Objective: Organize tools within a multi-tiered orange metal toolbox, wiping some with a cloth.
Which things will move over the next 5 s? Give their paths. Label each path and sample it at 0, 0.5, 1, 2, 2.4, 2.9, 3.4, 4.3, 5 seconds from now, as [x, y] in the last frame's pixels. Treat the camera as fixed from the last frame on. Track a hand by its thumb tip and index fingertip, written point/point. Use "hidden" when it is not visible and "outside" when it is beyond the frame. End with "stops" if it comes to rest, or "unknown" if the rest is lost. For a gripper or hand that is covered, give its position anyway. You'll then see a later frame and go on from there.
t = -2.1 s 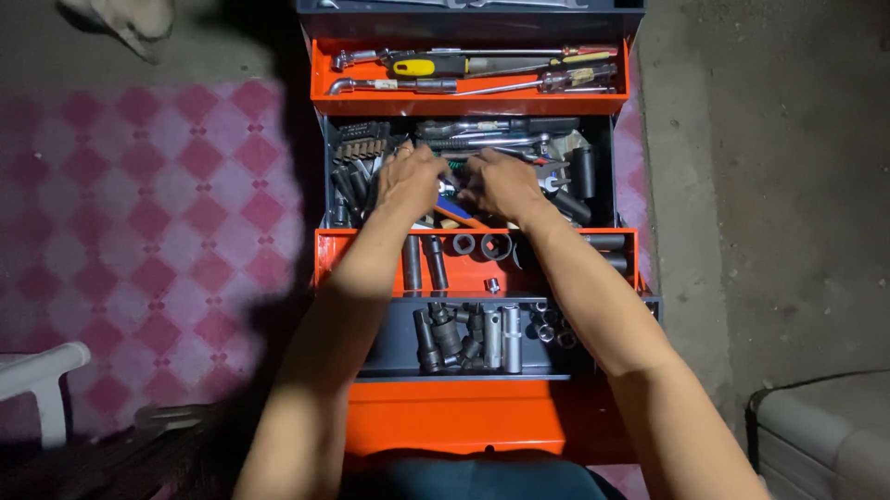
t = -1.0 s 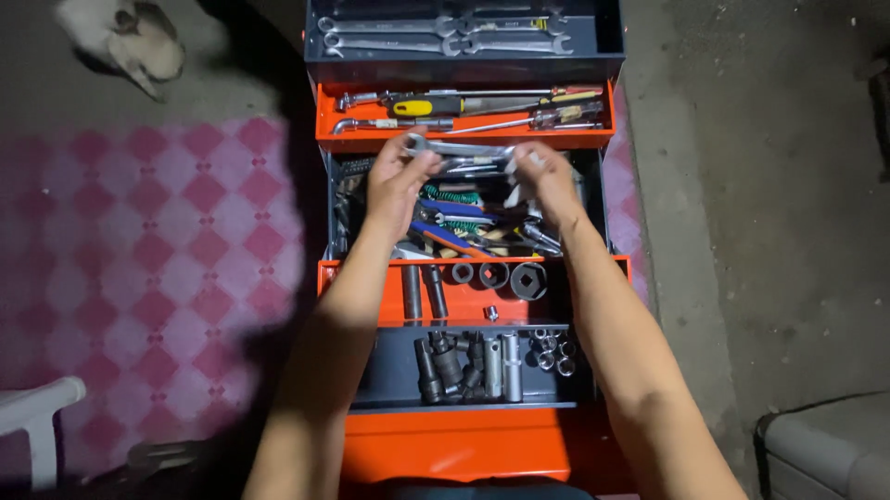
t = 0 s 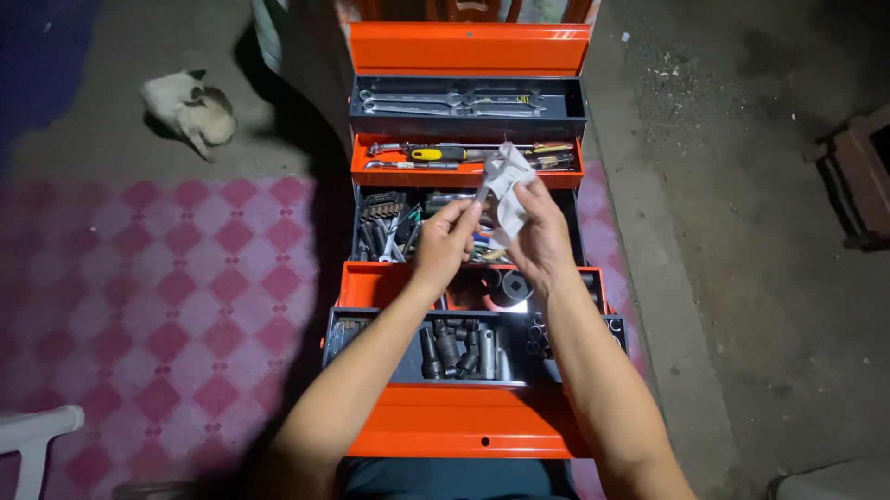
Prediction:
large silver combination wrench: [483, 194] [473, 233] [459, 235] [486, 277] [454, 250] [500, 255] [457, 233] [441, 60] [426, 75]
white wiping cloth: [509, 187] [503, 208] [516, 221] [474, 272] [501, 208] [526, 174] [535, 205] [497, 102] [467, 119]
left hand: [477, 209]/[488, 208] [483, 230]/[488, 219] [459, 203]/[482, 198] [489, 227]/[490, 220] [458, 190]/[467, 191] [489, 223]/[491, 214] [399, 182]/[424, 176] [400, 86]/[392, 83] [388, 113]/[387, 110]
right hand: [519, 187]/[508, 162] [510, 197]/[486, 204] [522, 213]/[518, 190] [469, 264]/[465, 248] [503, 201]/[485, 198] [542, 170]/[512, 174] [539, 191]/[521, 198] [483, 94]/[492, 97] [460, 117]/[474, 120]

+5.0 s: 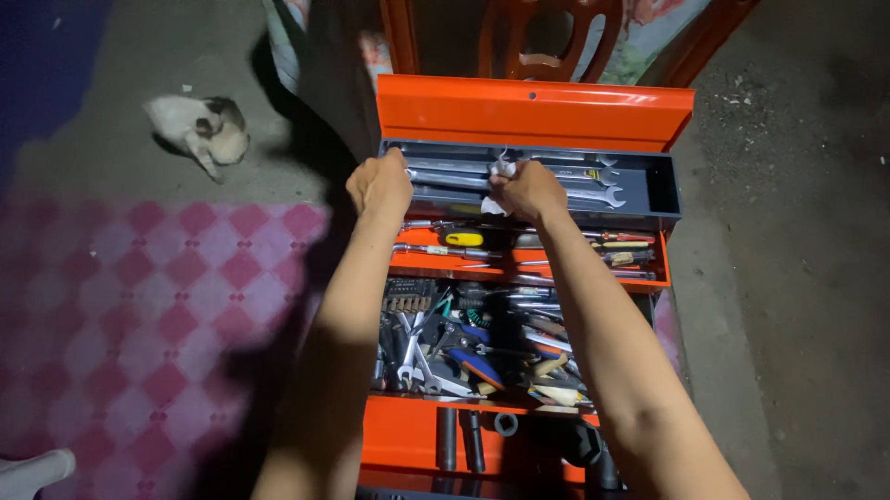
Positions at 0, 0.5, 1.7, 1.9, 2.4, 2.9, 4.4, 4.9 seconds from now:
large silver combination wrench: [452, 165] [449, 174] [444, 193] stops
white wiping cloth: [499, 181] [499, 194] [516, 190] [552, 214] [612, 283] [604, 327] hidden hidden
left hand: [401, 171]/[399, 166] [396, 188]/[396, 185] [421, 196]/[412, 191] [459, 219]/[455, 212] [479, 285]/[474, 264] [458, 296]/[461, 282] [476, 308]/[468, 310] [473, 307]/[469, 305]
right hand: [490, 181]/[507, 180] [485, 198]/[507, 198] [520, 169]/[533, 176] [569, 199]/[570, 184] [614, 278]/[611, 270] [614, 304]/[610, 299] [569, 339]/[572, 303] [575, 316]/[575, 295]

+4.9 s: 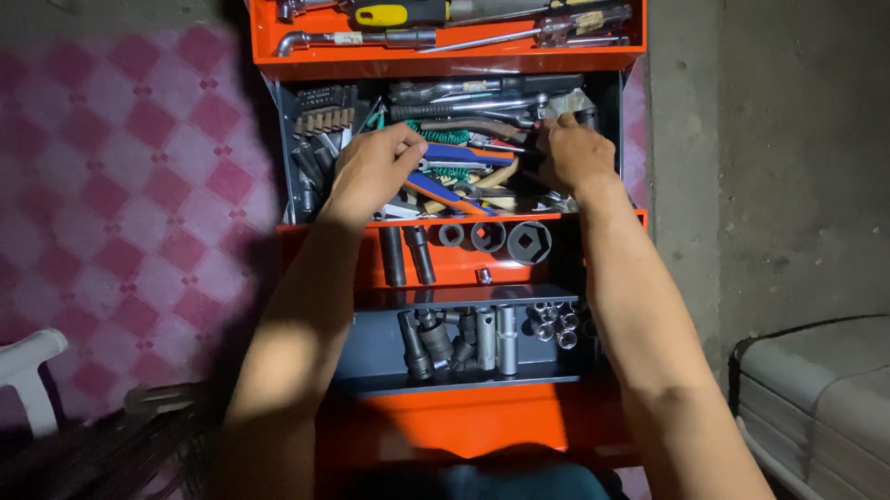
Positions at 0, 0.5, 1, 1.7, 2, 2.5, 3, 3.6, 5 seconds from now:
white wiping cloth: hidden [544, 156] [553, 119] [549, 77] [625, 67] [751, 154] outside [612, 250] [487, 247]
small silver wrench: hidden [488, 122] [468, 111] [466, 65] [512, 67] [580, 168] [621, 112] [680, 118] [471, 199]
left hand: [422, 146]/[419, 145] [431, 141]/[432, 129] [407, 114]/[416, 103] [396, 76]/[405, 43] [424, 78]/[438, 48] [531, 165]/[550, 131] [486, 234]/[525, 192] [531, 214]/[543, 196] [478, 147]/[464, 151]
right hand: [547, 154]/[547, 129] [524, 143]/[520, 136] [590, 62]/[537, 72] [550, 69]/[551, 22] [631, 47]/[637, 1] [632, 193]/[602, 86] [762, 94]/outside [579, 314]/[538, 162] [448, 254]/[431, 225]

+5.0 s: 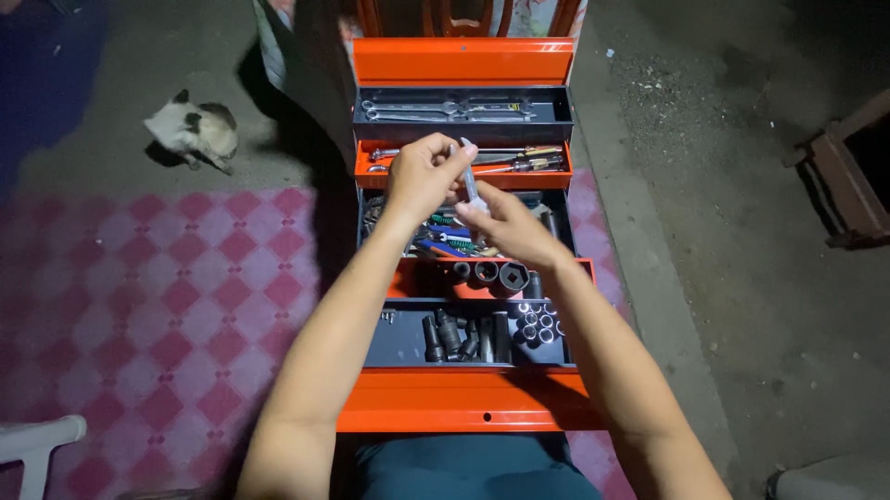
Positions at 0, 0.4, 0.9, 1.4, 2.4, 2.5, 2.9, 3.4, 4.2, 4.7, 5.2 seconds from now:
white wiping cloth: [478, 208] [492, 202] [507, 195] [519, 189] hidden hidden hidden hidden hidden hidden hidden
small silver wrench: [469, 179] [473, 185] [487, 199] [476, 192] [502, 98] [502, 112] [496, 115] [495, 101] stops
left hand: [470, 148]/[465, 160] [474, 172]/[479, 185] [476, 197]/[477, 188] [441, 197]/[446, 193] [476, 113]/[472, 101] [475, 121]/[473, 111] [471, 128]/[468, 117] [468, 105]/[469, 97] [471, 99]/[466, 97] [467, 113]/[462, 110] [432, 148]/[429, 148]
right hand: [459, 207]/[450, 201] [483, 180]/[469, 215] [494, 172]/[484, 186] [513, 190]/[519, 183] [534, 105]/[539, 91] [529, 118]/[535, 113] [521, 120]/[529, 117] [524, 111]/[528, 104] [520, 101]/[533, 95] [526, 115]/[521, 104] [532, 170]/[527, 156]

